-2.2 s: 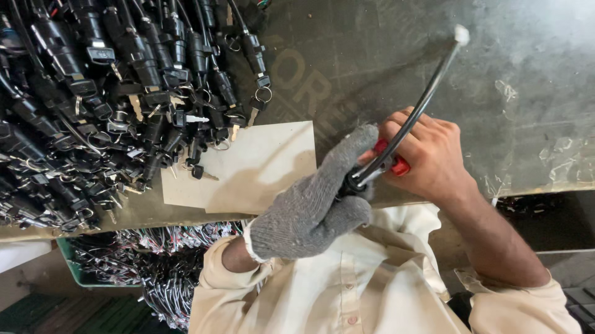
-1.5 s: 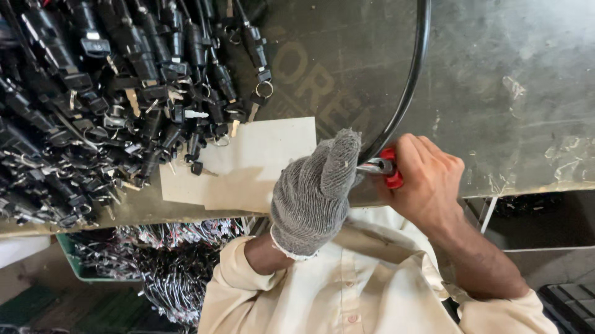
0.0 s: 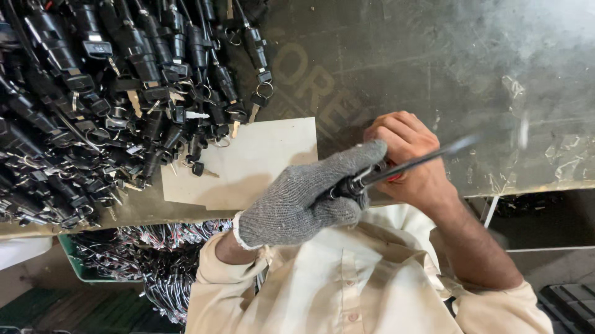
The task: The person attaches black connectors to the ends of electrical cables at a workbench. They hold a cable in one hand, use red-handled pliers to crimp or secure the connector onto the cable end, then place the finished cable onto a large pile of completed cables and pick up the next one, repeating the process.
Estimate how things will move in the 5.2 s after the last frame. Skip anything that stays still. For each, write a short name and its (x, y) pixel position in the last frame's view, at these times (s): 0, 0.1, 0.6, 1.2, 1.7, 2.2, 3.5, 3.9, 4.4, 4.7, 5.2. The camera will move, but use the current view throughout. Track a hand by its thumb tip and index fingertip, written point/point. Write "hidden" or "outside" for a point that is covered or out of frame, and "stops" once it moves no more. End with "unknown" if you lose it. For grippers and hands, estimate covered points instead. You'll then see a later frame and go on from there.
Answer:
red-handled pliers: (391, 173) (391, 171) (384, 123) (391, 114) stops
black cable with key switch: (381, 175) (381, 183) (344, 130) (296, 63) (402, 135) (341, 176) (385, 133) (326, 153) (325, 158) (341, 125) (355, 140)
left hand: (359, 215)/(373, 151) (359, 217)/(377, 155) (178, 146)/(145, 96) (312, 114)/(271, 46) (380, 168)/(382, 152) (344, 125)/(356, 109) (363, 153)/(377, 139) (349, 156)/(332, 130) (368, 173)/(347, 146) (351, 163)/(328, 118) (375, 180)/(385, 135)
right hand: (362, 170)/(373, 148) (359, 164)/(377, 149) (361, 138)/(386, 86) (377, 31)/(358, 28) (414, 88)/(412, 78) (356, 224)/(335, 221) (542, 122)/(560, 66) (367, 155)/(370, 126) (379, 160)/(370, 138) (370, 161)/(362, 133) (371, 170)/(353, 160)

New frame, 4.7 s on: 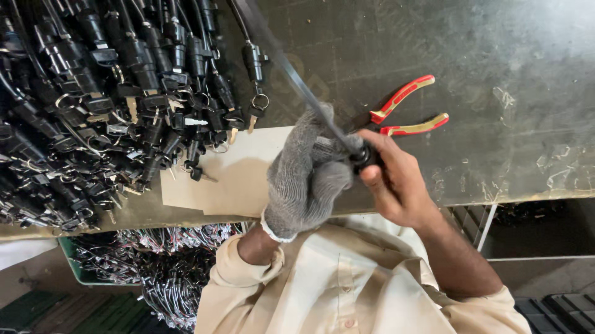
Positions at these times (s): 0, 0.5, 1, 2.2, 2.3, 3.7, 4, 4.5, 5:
red-handled pliers: (385, 122) (385, 122) (385, 122) (395, 160) (389, 160) (384, 172) (385, 173) (378, 176) (394, 180)
black cable with key switch: (337, 133) (350, 147) (335, 157) (379, 167) (374, 166) (375, 161) (375, 157) (376, 147) (381, 179)
left hand: (346, 169)/(323, 125) (370, 187)/(379, 143) (359, 200)/(363, 183) (378, 211)/(360, 138) (378, 215)/(364, 138) (366, 192)/(346, 140) (361, 184)/(348, 138) (346, 178)/(347, 130) (352, 217)/(357, 171)
right hand: (366, 168)/(358, 140) (366, 176)/(349, 167) (366, 198)/(337, 170) (385, 162)/(391, 142) (368, 157)/(389, 142) (377, 177)/(377, 154) (376, 173)/(385, 156) (365, 180)/(382, 161) (367, 175)/(377, 154)

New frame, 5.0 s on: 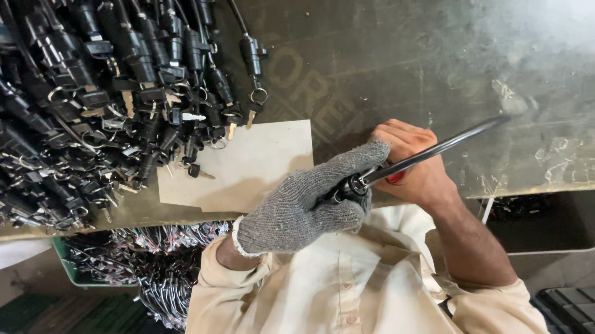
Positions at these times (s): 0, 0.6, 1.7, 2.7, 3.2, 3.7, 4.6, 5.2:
red-handled pliers: (393, 175) (382, 131) (394, 128) stops
black cable with key switch: hidden hidden hidden hidden hidden hidden (387, 106) (371, 143)
left hand: (352, 212)/(357, 166) (92, 110)/(38, 60) outside (388, 25)/outside (357, 153)/(351, 110) (356, 162)/(352, 127) (332, 224)/(328, 188) (363, 192)/(373, 176)
right hand: (365, 170)/(376, 150) (353, 160)/(385, 108) unknown

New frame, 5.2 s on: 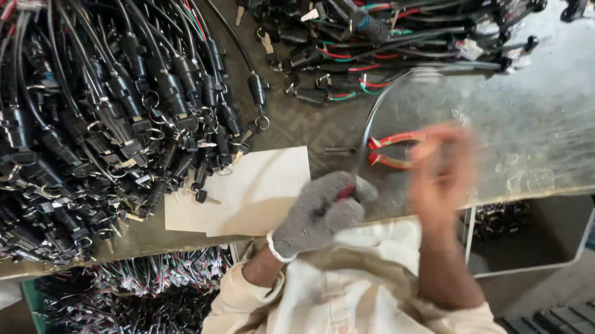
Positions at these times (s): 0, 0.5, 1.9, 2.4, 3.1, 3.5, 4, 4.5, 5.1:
black cable with key switch: (360, 167) (338, 242) (342, 161) (318, 183) (312, 186) (319, 175) (328, 159) (331, 171) (356, 141)
left hand: (356, 210)/(363, 196) (335, 173)/(349, 163) (337, 181)/(353, 168) (338, 191)/(335, 173) (345, 185)/(344, 174) (355, 186)/(343, 163) (349, 185)/(346, 159) (360, 199)/(367, 168) (360, 183)/(362, 154)
right hand: (417, 135)/(426, 134) (303, 313)/(291, 292) (378, 170)/(342, 156) (361, 184)/(359, 156) (346, 186)/(350, 161) (354, 181)/(357, 159) (361, 183)/(351, 165) (352, 189)/(347, 188) (371, 176)/(373, 159)

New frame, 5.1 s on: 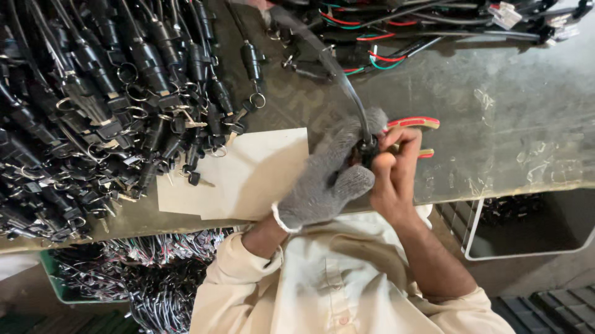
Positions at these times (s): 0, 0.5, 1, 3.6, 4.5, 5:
red-handled pliers: (390, 133) (409, 131) (387, 167) (390, 126) stops
black cable with key switch: (363, 121) (376, 158) (377, 171) (256, 101) stops
black cable with key switch: hidden hidden hidden hidden (333, 241) (312, 195)
left hand: (364, 169)/(368, 136) (358, 181)/(362, 159) (378, 204)/(362, 140) (350, 161)/(371, 131) (346, 163)/(354, 134) (242, 203)/(259, 124)
right hand: (377, 159)/(381, 140) (394, 144)/(415, 118) (359, 164)/(386, 151) unknown

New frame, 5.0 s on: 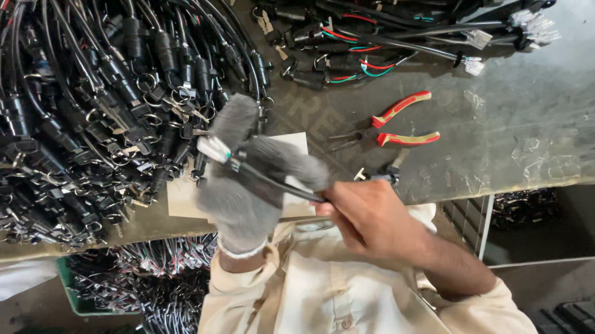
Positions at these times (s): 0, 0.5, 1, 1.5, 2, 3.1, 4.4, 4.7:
red-handled pliers: (383, 130) (383, 130) (383, 130) (383, 130) (383, 130) (383, 130) (407, 130) (386, 157)
black cable with key switch: (311, 195) (340, 193) (406, 190) (316, 163) (319, 171) (360, 143) (372, 136) (375, 163)
left hand: (242, 197)/(258, 127) (360, 206)/(369, 207) (387, 202)/(391, 186) (342, 168)/(328, 142) (360, 183)/(335, 149) (376, 191)/(366, 142) (349, 167)/(355, 148) (347, 179)/(359, 144)
right hand: (331, 208)/(328, 200) (407, 197)/(393, 161) (562, 180)/(548, 157) (361, 181)/(363, 149) (373, 173)/(366, 149) (374, 176)/(362, 175) (398, 148)/(416, 123) (375, 166)/(383, 145)

